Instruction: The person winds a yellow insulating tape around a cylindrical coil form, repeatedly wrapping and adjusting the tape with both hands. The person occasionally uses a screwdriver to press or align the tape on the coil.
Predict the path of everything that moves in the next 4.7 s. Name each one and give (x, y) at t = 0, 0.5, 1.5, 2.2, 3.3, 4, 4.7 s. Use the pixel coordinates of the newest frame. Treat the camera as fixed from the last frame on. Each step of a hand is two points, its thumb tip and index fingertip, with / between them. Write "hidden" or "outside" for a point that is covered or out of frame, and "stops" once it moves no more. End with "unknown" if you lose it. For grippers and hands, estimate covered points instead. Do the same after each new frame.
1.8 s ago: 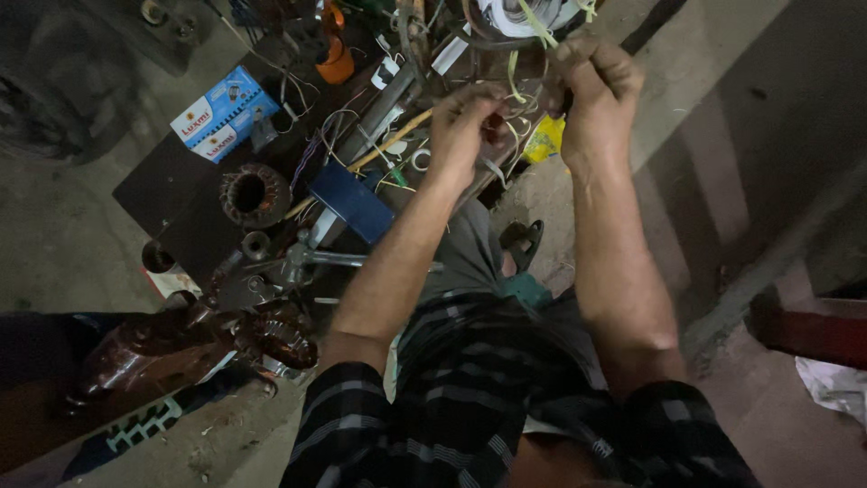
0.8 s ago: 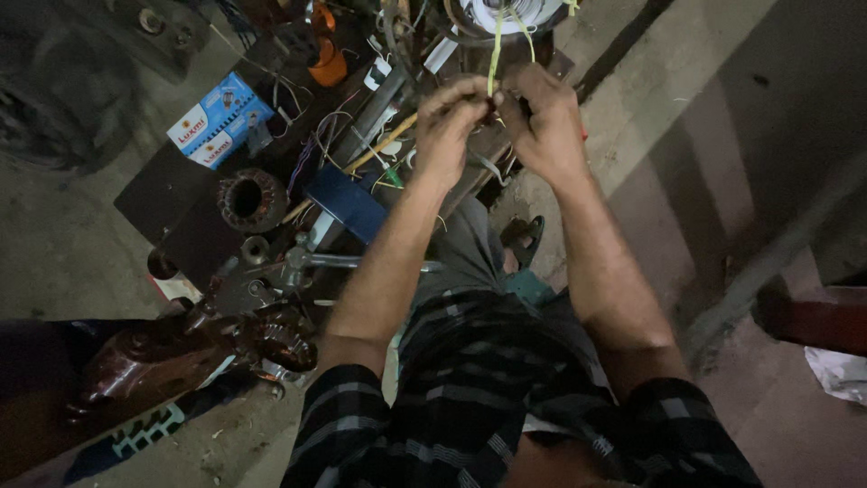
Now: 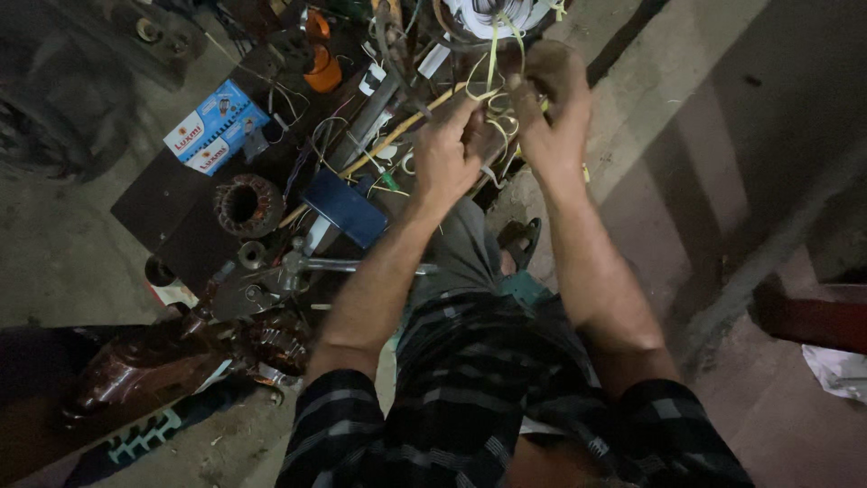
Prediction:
yellow tape strip: (488, 84) (482, 84) (464, 67) (466, 55) (483, 51) (496, 70) (498, 61)
left hand: (471, 128)/(483, 104) (462, 112)/(465, 91) (457, 81)/(476, 74) (464, 72)/(467, 59) (475, 81)/(475, 65) (470, 150)/(464, 139) (488, 87)/(497, 92)
right hand: (524, 86)/(541, 51) (514, 53)/(526, 18) (491, 42)/(486, 16) (497, 40)/(490, 17) (534, 67)/(519, 34) (518, 120)/(499, 107) (531, 3)/(515, 23)

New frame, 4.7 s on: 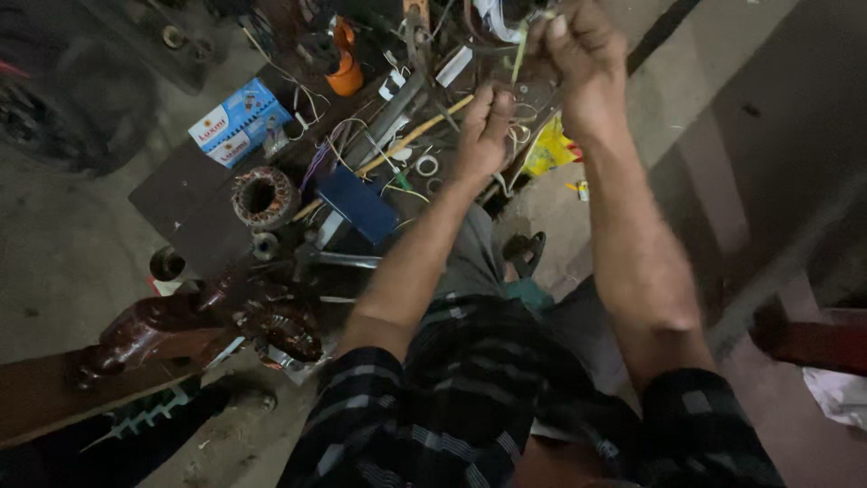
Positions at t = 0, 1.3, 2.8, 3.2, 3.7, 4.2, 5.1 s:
yellow tape strip: (518, 65) (516, 65) (550, 31) (552, 55) (554, 54) (562, 58) (523, 68)
left hand: (505, 91)/(513, 98) (536, 99)/(535, 121) (515, 47)/(517, 70) (517, 61)/(519, 82) (537, 21)/(534, 54) (533, 33)/(524, 65) (519, 94)/(514, 93)
right hand: (554, 11)/(538, 28) (532, 50)/(535, 39) (551, 36)/(552, 12) (574, 57)/(550, 65) (558, 62)/(547, 68) (551, 53)/(551, 71) (530, 111)/(525, 97)

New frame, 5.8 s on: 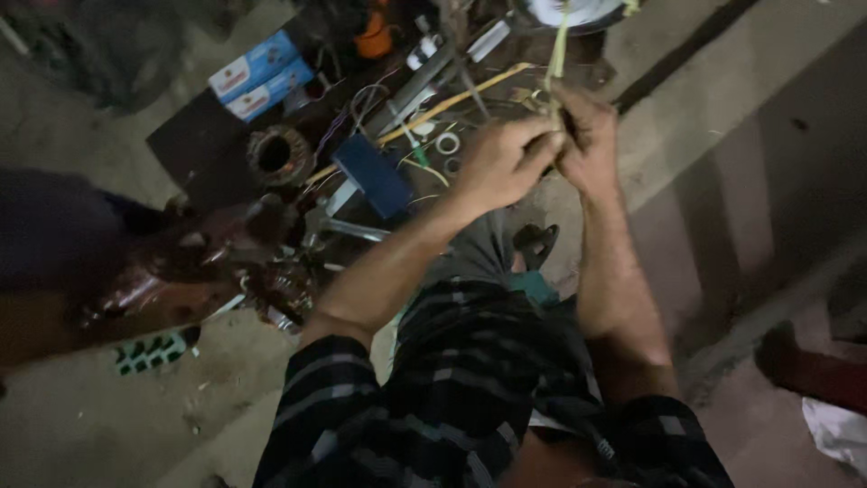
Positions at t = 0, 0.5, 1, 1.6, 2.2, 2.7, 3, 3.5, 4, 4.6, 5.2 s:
yellow tape strip: (557, 68) (564, 59) (574, 60) (573, 51) (574, 42) (576, 35) (582, 37) (570, 59) (562, 62) (567, 67) (573, 80)
left hand: (557, 140)/(554, 137) (547, 76)/(554, 56) (561, 80)/(580, 57) (564, 67)/(570, 54) (571, 76)/(588, 71) outside unknown
right hand: (554, 116)/(548, 86) (570, 82)/(557, 114) (569, 90)/(559, 94) (566, 99)/(553, 96) (570, 100)/(559, 107) (582, 92)/(589, 85) (582, 90)/(582, 81) (534, 156)/(524, 152) (590, 115)/(597, 83) (608, 52)/(614, 27) (602, 21)/(614, 3)

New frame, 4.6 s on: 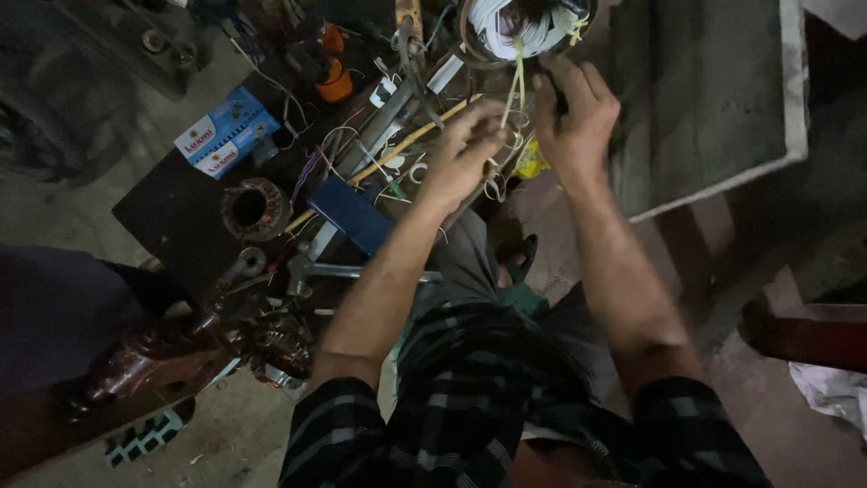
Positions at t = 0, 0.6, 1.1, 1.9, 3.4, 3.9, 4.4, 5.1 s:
yellow tape strip: (513, 92) (519, 107) (502, 134) (527, 143) hidden (559, 114) (532, 103) (553, 93)
left hand: (502, 139)/(504, 115) (506, 167)/(512, 170) (490, 174)/(500, 173) (501, 158)/(508, 149) (596, 122)/(612, 107) (540, 167)/(548, 156) (539, 172)/(535, 163) (574, 192)/(574, 167)
right hand: (548, 77)/(549, 54) (537, 50)/(545, 34) (495, 65)/(512, 23) (513, 125)/(511, 105) (431, 76)/(430, 41) (568, 87)/(577, 77) (540, 95)/(568, 103) (595, 119)/(608, 120)

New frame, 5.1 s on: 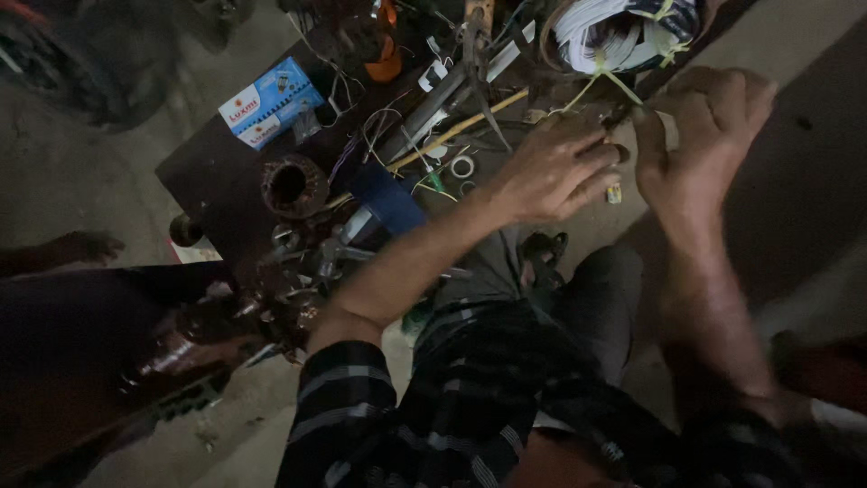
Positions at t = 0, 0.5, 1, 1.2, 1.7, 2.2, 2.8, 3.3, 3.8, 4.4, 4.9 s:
yellow tape strip: (603, 79) (603, 104) (609, 126) (613, 132) (592, 122) (611, 82) (642, 99) (618, 95) (627, 95) (575, 113) (589, 103)
left hand: (611, 187)/(614, 159) (582, 160)/(604, 143) (593, 141)/(612, 118) (598, 142)/(623, 100) (578, 126)/(584, 85) (501, 92)/(521, 69) (590, 158)/(578, 162) (578, 163)/(556, 153) (571, 120)/(564, 127) (568, 139)/(582, 131) (565, 135)/(578, 131)
right hand: (649, 111)/(664, 113) (633, 171)/(632, 169) (604, 166)/(605, 156) (601, 154)/(610, 144) (596, 160)/(614, 151) (714, 93)/(718, 103) (764, 140)/(738, 138) (794, 71)/(756, 105) (724, 114)/(708, 130) (547, 180)/(542, 166) (570, 124)/(563, 123)

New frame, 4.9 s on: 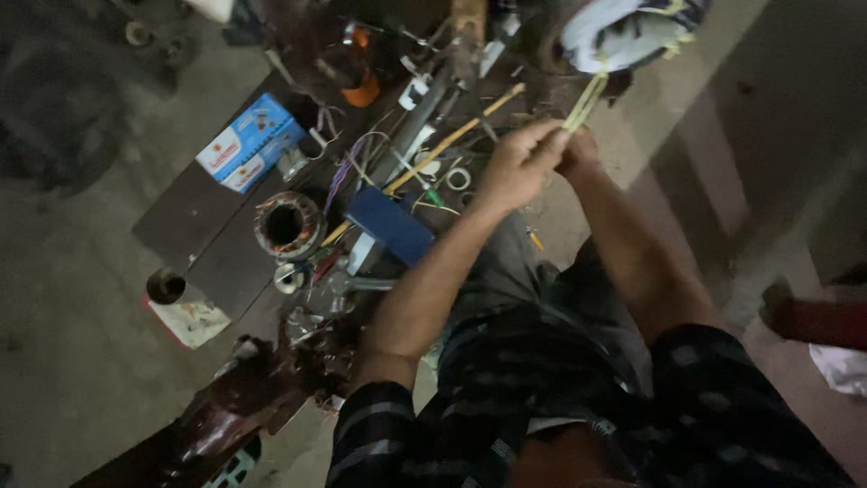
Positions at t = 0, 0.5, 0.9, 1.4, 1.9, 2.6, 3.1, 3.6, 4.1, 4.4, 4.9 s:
yellow tape strip: (584, 104) (589, 99) (589, 105) (591, 114) (586, 114) (509, 121) (486, 178) (488, 186) (469, 228) (455, 209) (471, 209)
brass-handled scissors: hidden (574, 156) (625, 197) (658, 171) (692, 116) (672, 137) (557, 168) (546, 147) (526, 147) stops
left hand: (565, 137)/(574, 132) (564, 133)/(573, 125) (559, 137)/(566, 131) (567, 147)/(567, 142) (569, 143)/(570, 138) (500, 143)/(500, 138) (433, 171)/(407, 152) (427, 180)/(425, 175) (466, 204)/(472, 207) (410, 206)/(399, 195) (433, 196)/(416, 184)
right hand: (552, 123)/(544, 123) (579, 169)/(578, 166) (644, 237)/(640, 226) (674, 205)/(668, 192) (753, 136)/(733, 141) (712, 165)/(699, 153) (576, 191)/(583, 186) (557, 161)/(555, 150) (474, 234)/(472, 221) (496, 224)/(497, 217) (508, 208)/(508, 199)

